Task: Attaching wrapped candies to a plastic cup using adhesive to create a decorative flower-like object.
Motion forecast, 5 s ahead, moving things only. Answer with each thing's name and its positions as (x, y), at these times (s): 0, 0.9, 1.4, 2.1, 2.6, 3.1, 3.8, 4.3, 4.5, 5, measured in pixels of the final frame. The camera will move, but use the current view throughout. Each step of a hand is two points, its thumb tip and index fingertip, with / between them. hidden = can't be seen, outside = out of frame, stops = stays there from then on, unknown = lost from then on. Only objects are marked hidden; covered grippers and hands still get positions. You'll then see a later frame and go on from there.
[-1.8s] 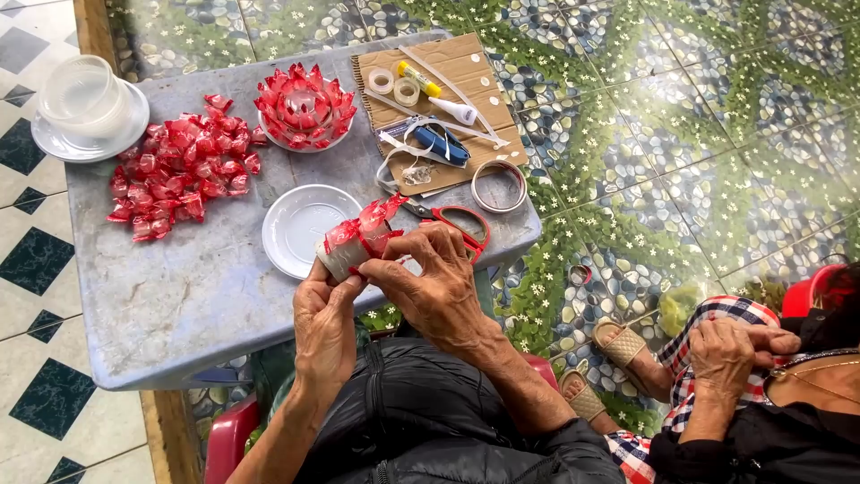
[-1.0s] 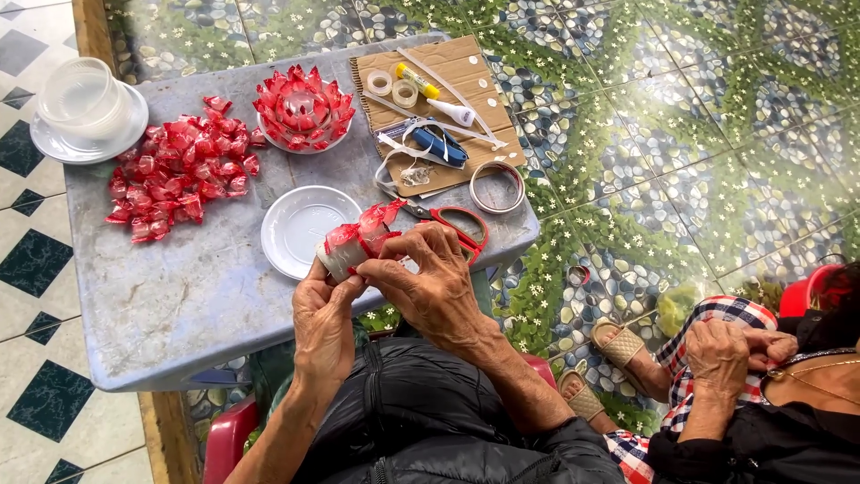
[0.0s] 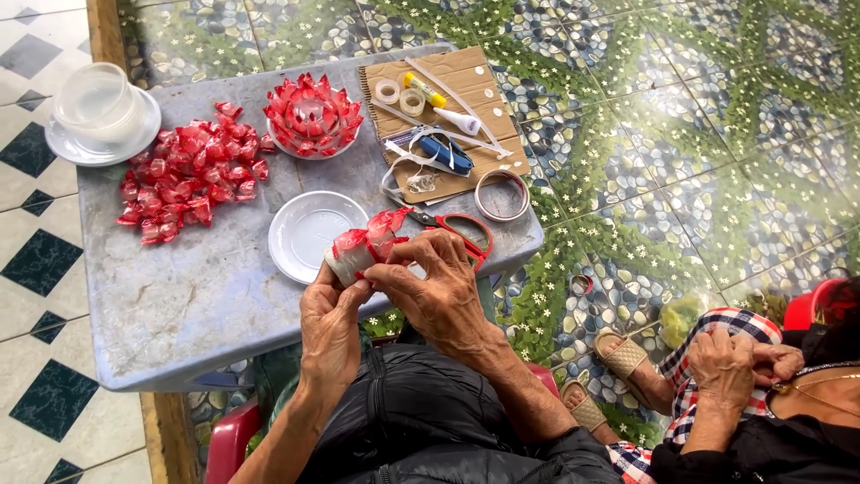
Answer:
left hand: (370, 274)/(357, 237) (327, 261)/(353, 228) (323, 258)/(352, 236) (312, 257)/(349, 234) (314, 255)/(344, 234) (322, 251)/(353, 234) (305, 256)/(352, 231) (310, 257)/(345, 232) (307, 248)/(343, 232) (304, 250)/(342, 228)
right hand: (376, 274)/(373, 272) (379, 273)/(368, 274) (374, 275)/(367, 284) (372, 276)/(365, 283) stops

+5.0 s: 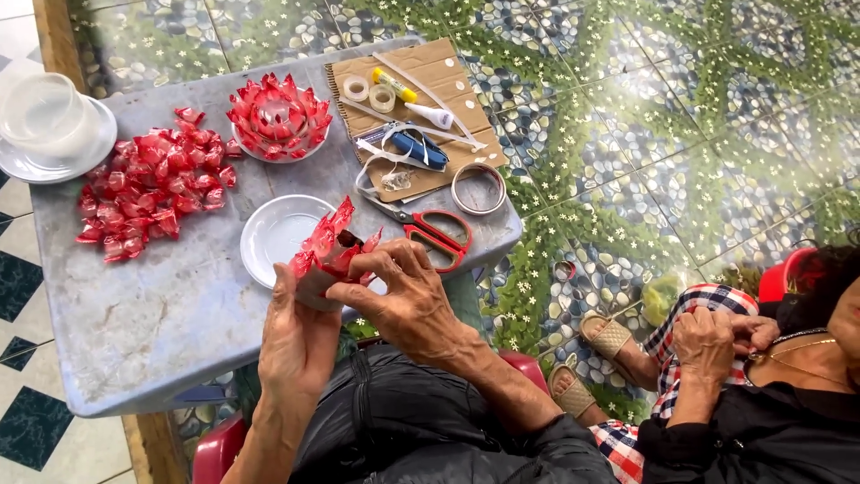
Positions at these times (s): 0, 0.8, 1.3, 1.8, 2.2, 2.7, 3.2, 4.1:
plastic cup decorated with red candy petals: (329, 261) (328, 261) (327, 260) (329, 261) (326, 261) (320, 261) (157, 258) (194, 240)
left hand: (274, 259)/(314, 234) (274, 260)/(312, 237) (277, 258)/(311, 236) (277, 260)/(306, 238) (276, 257)/(307, 237) (264, 263)/(307, 239) (67, 292)/(103, 232) (108, 259)/(138, 220)
right hand: (350, 284)/(333, 291) (349, 282)/(332, 290) (348, 281)/(333, 287) (349, 283)/(332, 290) (347, 281)/(330, 287) (342, 288)/(328, 291) (316, 197)/(315, 190) (207, 183)/(208, 185)

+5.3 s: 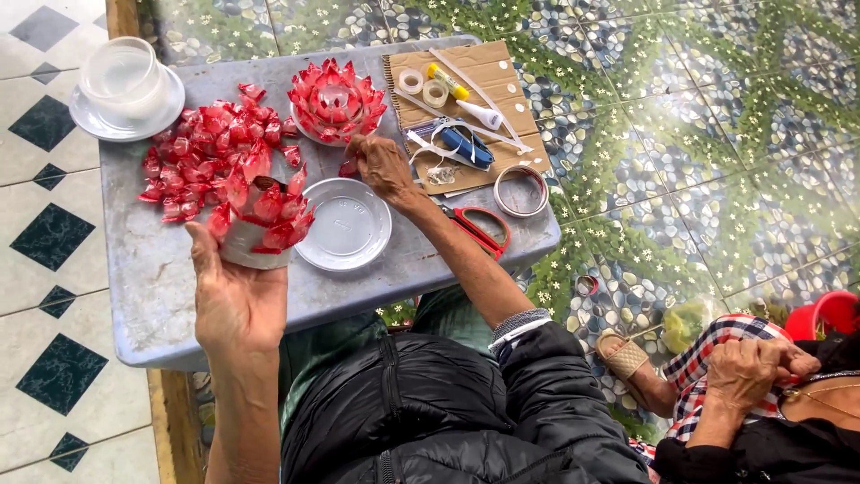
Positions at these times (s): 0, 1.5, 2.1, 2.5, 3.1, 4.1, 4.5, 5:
plastic cup decorated with red candy petals: (261, 218) (319, 219) (320, 219) (322, 220) stops
red wrapped candy: (349, 165) (393, 169) (327, 244) (332, 243) (330, 241) (344, 239) (338, 239) (336, 252)
left hand: (184, 222)/(214, 192) (255, 223)/(299, 195) (273, 231)/(309, 208) (274, 234)/(321, 209) (279, 236)/(328, 211) (296, 229)/(341, 221) (337, 246)/(340, 215) (337, 254)/(336, 224)
right hand: (361, 155)/(346, 157) (387, 169)/(394, 158) (329, 243)/(331, 230) (337, 241)/(339, 230) (334, 236)/(336, 226) (349, 227)/(358, 216) (344, 233)/(349, 226) (348, 247)/(347, 246)

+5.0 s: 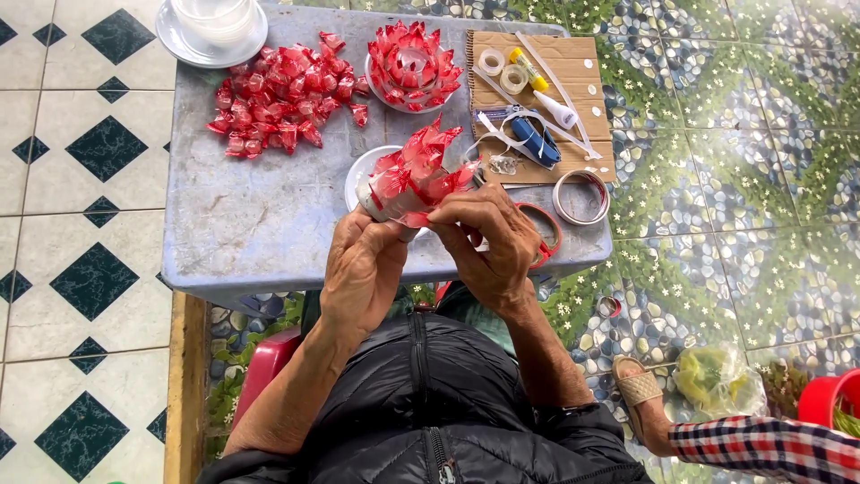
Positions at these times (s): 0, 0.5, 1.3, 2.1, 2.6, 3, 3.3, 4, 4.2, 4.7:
plastic cup decorated with red candy petals: (408, 183) (407, 180) (402, 182) (437, 199) (428, 206) (431, 232) (437, 218) (439, 216) (441, 204) (433, 179)
left hand: (406, 220)/(411, 190) (407, 218)/(416, 188) (385, 208)/(390, 185) (397, 216)/(410, 185) (374, 229)/(396, 193) (370, 231)/(391, 213) (374, 224)/(396, 211) (375, 205)/(408, 195) (345, 212)/(426, 193) (418, 243)/(423, 235)
right hand: (428, 215)/(429, 213) (428, 208)/(432, 206) (477, 207)/(479, 191) (488, 235)/(492, 150) (496, 222)/(464, 197) (479, 230)/(467, 215) (481, 223)/(465, 214) (471, 237)/(459, 215) (463, 235)/(453, 229) (458, 241)/(434, 236)

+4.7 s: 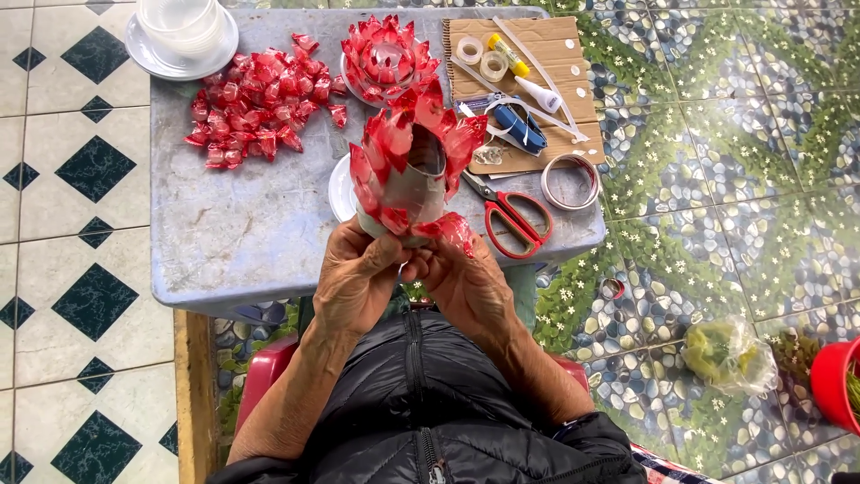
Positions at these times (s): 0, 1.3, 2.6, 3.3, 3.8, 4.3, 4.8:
plastic cup decorated with red candy petals: (410, 175) (380, 179) (374, 180) (411, 200) (422, 215) stops
left hand: (399, 242)/(405, 232) (377, 210)/(374, 177) (344, 192)/(359, 162) (360, 198)/(380, 180) (366, 210)/(384, 192) (362, 205)/(384, 183) (364, 202)/(391, 183)
right hand: (442, 235)/(417, 233) (399, 208)/(413, 183) (435, 189)/(431, 172) (476, 224)/(478, 219) (464, 235)/(459, 201) (452, 260)/(435, 221) (445, 264)/(440, 219)

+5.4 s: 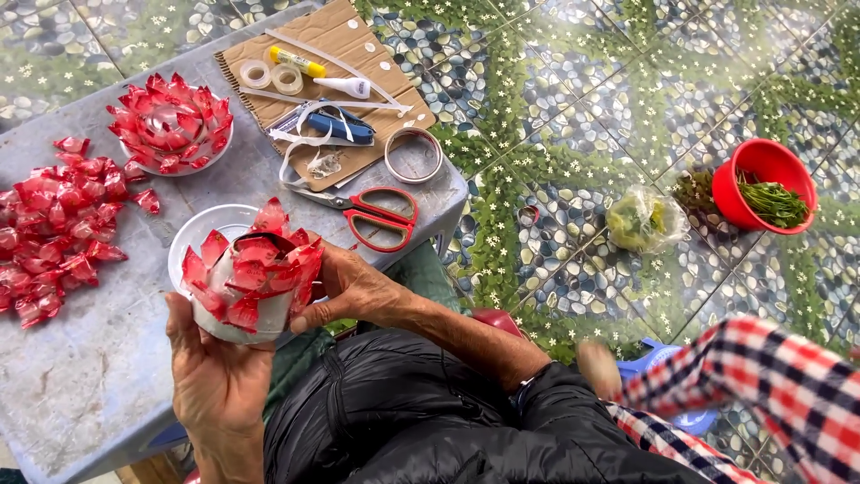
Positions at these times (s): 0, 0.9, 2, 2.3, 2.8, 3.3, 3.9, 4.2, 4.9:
plastic cup decorated with red candy petals: (250, 280) (238, 273) (248, 265) (243, 259) (185, 265) (116, 285) (18, 321) (35, 320) (95, 290)
left hand: (170, 299)/(206, 259) (171, 312)/(201, 253) (219, 306)/(225, 263) (225, 306)/(226, 261) (126, 311)/(150, 256) (31, 334)/(57, 276) outside outside (28, 341)/(33, 280)
right hand: (295, 331)/(267, 254) (277, 326)/(259, 238) (276, 322)/(269, 256) (273, 319)/(266, 256) (240, 317)/(219, 244) (251, 272)/(245, 257) (175, 206)/(177, 209) (153, 196)/(135, 203) (169, 215)/(141, 209)

